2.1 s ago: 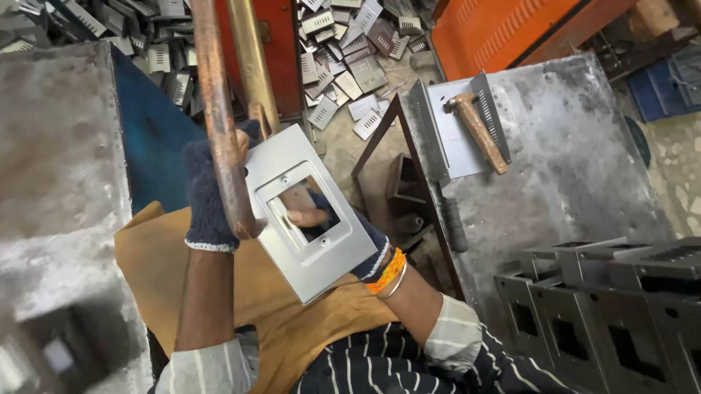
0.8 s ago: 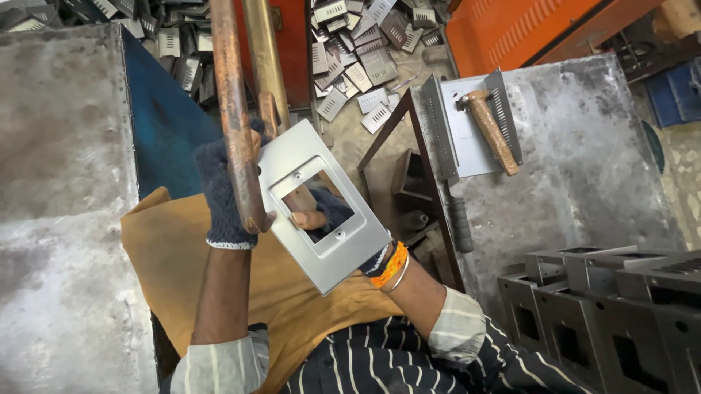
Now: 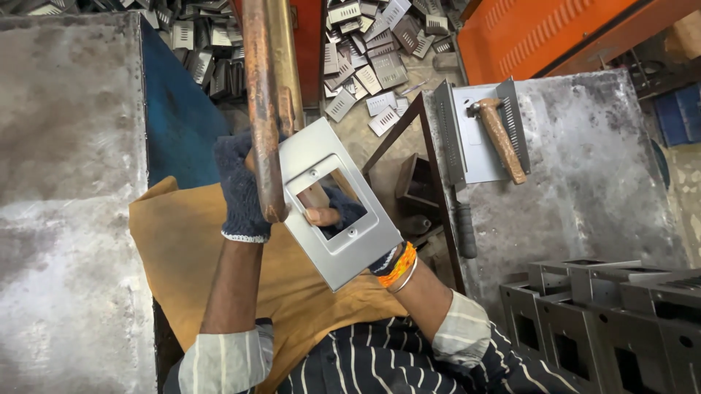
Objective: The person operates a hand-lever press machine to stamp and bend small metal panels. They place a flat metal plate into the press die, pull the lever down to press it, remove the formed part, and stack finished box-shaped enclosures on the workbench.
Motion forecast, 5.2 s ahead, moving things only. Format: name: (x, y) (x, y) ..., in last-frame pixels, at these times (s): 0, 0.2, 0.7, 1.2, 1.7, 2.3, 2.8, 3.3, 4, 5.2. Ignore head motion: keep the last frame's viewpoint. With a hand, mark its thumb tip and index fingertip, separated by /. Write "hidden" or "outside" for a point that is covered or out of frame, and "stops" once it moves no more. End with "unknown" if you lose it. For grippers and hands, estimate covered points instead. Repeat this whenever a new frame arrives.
grey metal enclosure with rectangular window: (333, 204) (335, 201) (334, 194) (295, 177) (262, 175) (263, 171) (285, 166) (280, 189) (347, 252) (0, 269)
left hand: (276, 143)/(274, 146) (277, 140)/(274, 149) (274, 131)/(258, 130) (213, 194)/(200, 152) (283, 228)/(293, 183) (284, 234)/(292, 187) (291, 212)/(250, 143) (292, 238)/(206, 152) (201, 221)/(250, 209) (89, 286)/(70, 291)
right hand: (309, 212)/(299, 195) (311, 214)/(297, 193) (314, 207)/(320, 195) (353, 174)/(339, 170) (326, 165)/(312, 159) (328, 162)/(312, 157) (344, 156)/(332, 147) (348, 169)/(333, 163) (411, 219)/(413, 190) (244, 317)/(237, 289)

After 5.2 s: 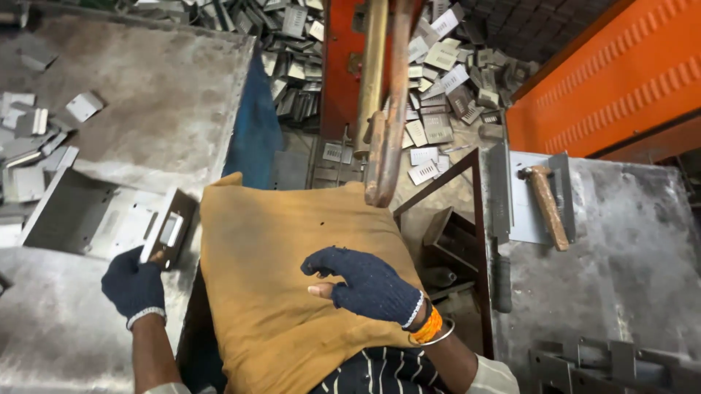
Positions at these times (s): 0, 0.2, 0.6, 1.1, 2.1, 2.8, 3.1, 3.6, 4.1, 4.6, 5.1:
grey metal enclosure with rectangular window: (109, 219) (134, 222) (191, 204) (191, 204) (191, 204) (191, 204) (191, 204) (191, 204) (191, 204) (191, 204) hidden
tall stack of metal enclosures: (619, 370) (619, 370) (619, 370) outside outside outside outside outside (687, 182) stops
left hand: (160, 254)/(144, 254) (185, 231)/(176, 228) (470, 270)/(469, 271) (564, 366)/(564, 333) (605, 263)/(604, 226) (613, 262)/(613, 223) (601, 262)/(594, 225) (582, 258)/(575, 221) (553, 249)/(551, 224) (361, 188)/(370, 192) (294, 172)/(303, 170)
right hand: (313, 292)/(308, 268) (346, 276)/(346, 256) (482, 274)/(475, 279) (519, 393)/outside (569, 290)/(597, 301) (594, 270)/(666, 299) (599, 243)/(652, 254) (588, 232)/(643, 254) (616, 262)/(611, 271) (381, 203)/(380, 199) (344, 227)/(346, 225)

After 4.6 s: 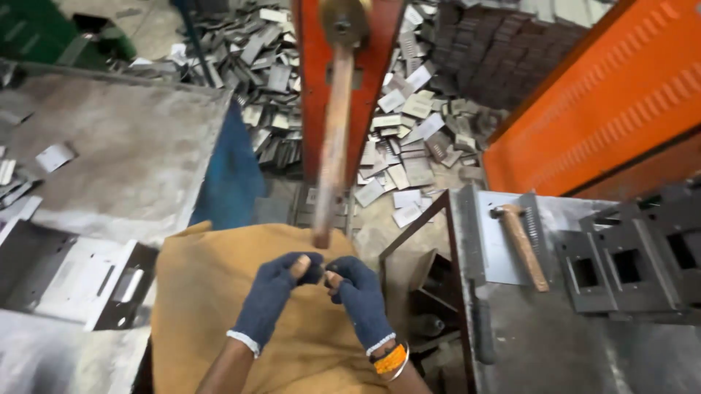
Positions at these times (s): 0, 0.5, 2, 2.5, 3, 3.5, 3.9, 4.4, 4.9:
bunch of small metal brackets: hidden hidden outside outside outside outside (5, 209) outside outside
left hand: (306, 263)/(319, 265) (237, 245)/(249, 241) (4, 202)/outside (115, 208)/(84, 199) (88, 266)/(6, 252) (105, 252)/(57, 235) (82, 240)/(63, 236) (75, 228)/(44, 230) (67, 238)/(43, 242)
right hand: (333, 275)/(332, 270) (292, 303)/(294, 300) (104, 248)/(110, 240) (128, 228)/(133, 212) (115, 210)/(133, 169) (87, 224)/(91, 202) (90, 227)/(94, 207) (91, 229)/(80, 211) (70, 224)/(69, 221)

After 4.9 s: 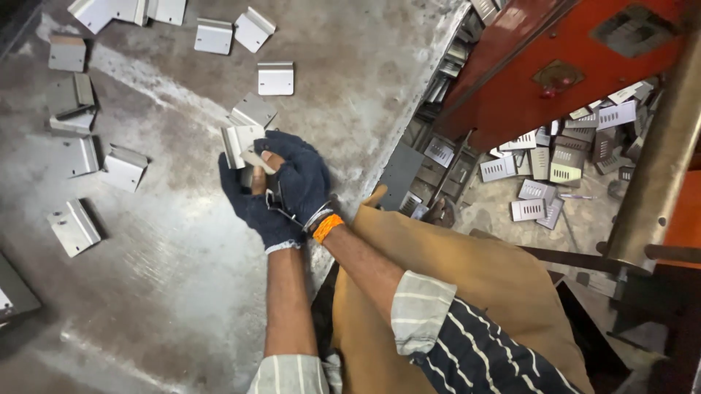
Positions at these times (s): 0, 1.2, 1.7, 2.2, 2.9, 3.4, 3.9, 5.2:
bunch of small metal brackets: (259, 164) outside outside outside outside stops
small bent metal bracket: hidden (548, 376) (548, 376) (548, 376) (558, 378) outside outside hidden
left hand: (257, 169)/(226, 156) outside outside outside outside/(556, 352) outside outside outside
right hand: (268, 155)/(263, 146) outside outside outside outside outside outside unknown

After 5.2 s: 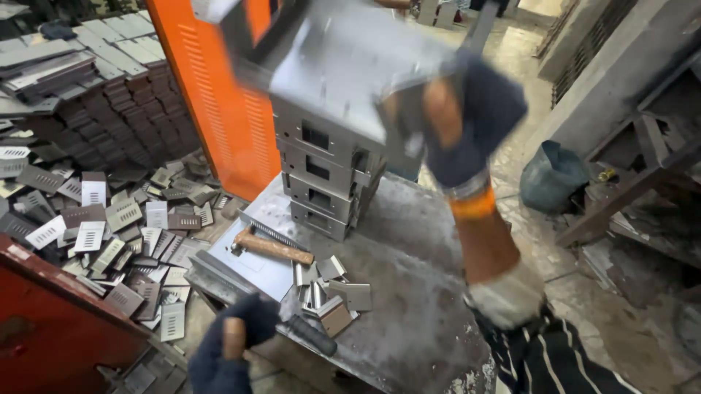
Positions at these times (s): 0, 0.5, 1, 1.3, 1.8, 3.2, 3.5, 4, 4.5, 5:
small bent metal bracket: (405, 115) (329, 263) (226, 363) outside (83, 379) outside outside outside outside outside
grey metal enclosure with rectangular window: (345, 66) (271, 376) outside outside outside outside outside outside outside outside
right hand: (435, 80)/(442, 74) (328, 242)/(318, 259) (241, 347)/(230, 354) outside (108, 369)/(95, 371) outside outside outside outside outside

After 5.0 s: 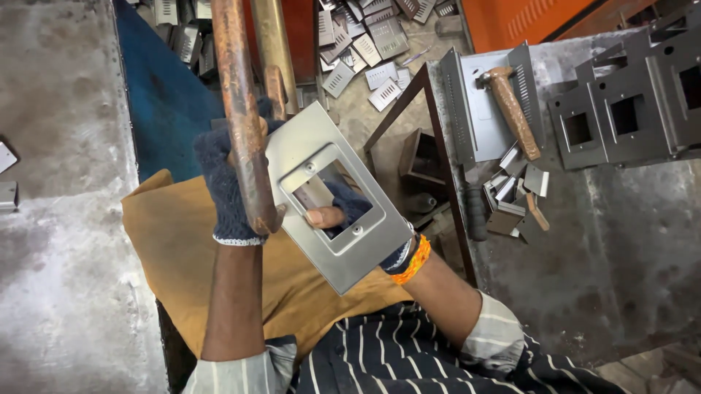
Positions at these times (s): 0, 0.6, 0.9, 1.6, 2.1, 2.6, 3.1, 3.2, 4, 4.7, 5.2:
grey metal enclosure with rectangular window: (333, 198) (338, 206) (332, 182) (273, 171) (261, 172) (270, 170) (274, 175) (274, 179) (326, 251) (11, 302) hidden
left hand: (250, 138)/(261, 144) (271, 154)/(253, 148) (232, 140)/(243, 146) (307, 235)/(288, 194) (311, 233)/(293, 194) (288, 226)/(281, 192) (285, 238)/(188, 175) (280, 235)/(186, 174) (255, 242)/(268, 247) (77, 310)/(59, 312) (256, 231)/(261, 218)
right hand: (311, 217)/(294, 184) (314, 225)/(296, 204) (374, 176)/(343, 168) (336, 157)/(322, 152) (327, 154)/(310, 155) (329, 153)/(322, 135) (340, 157)/(332, 149) (340, 166)/(339, 149) (383, 220)/(387, 201) (285, 295)/(272, 263) (387, 201)/(385, 189)

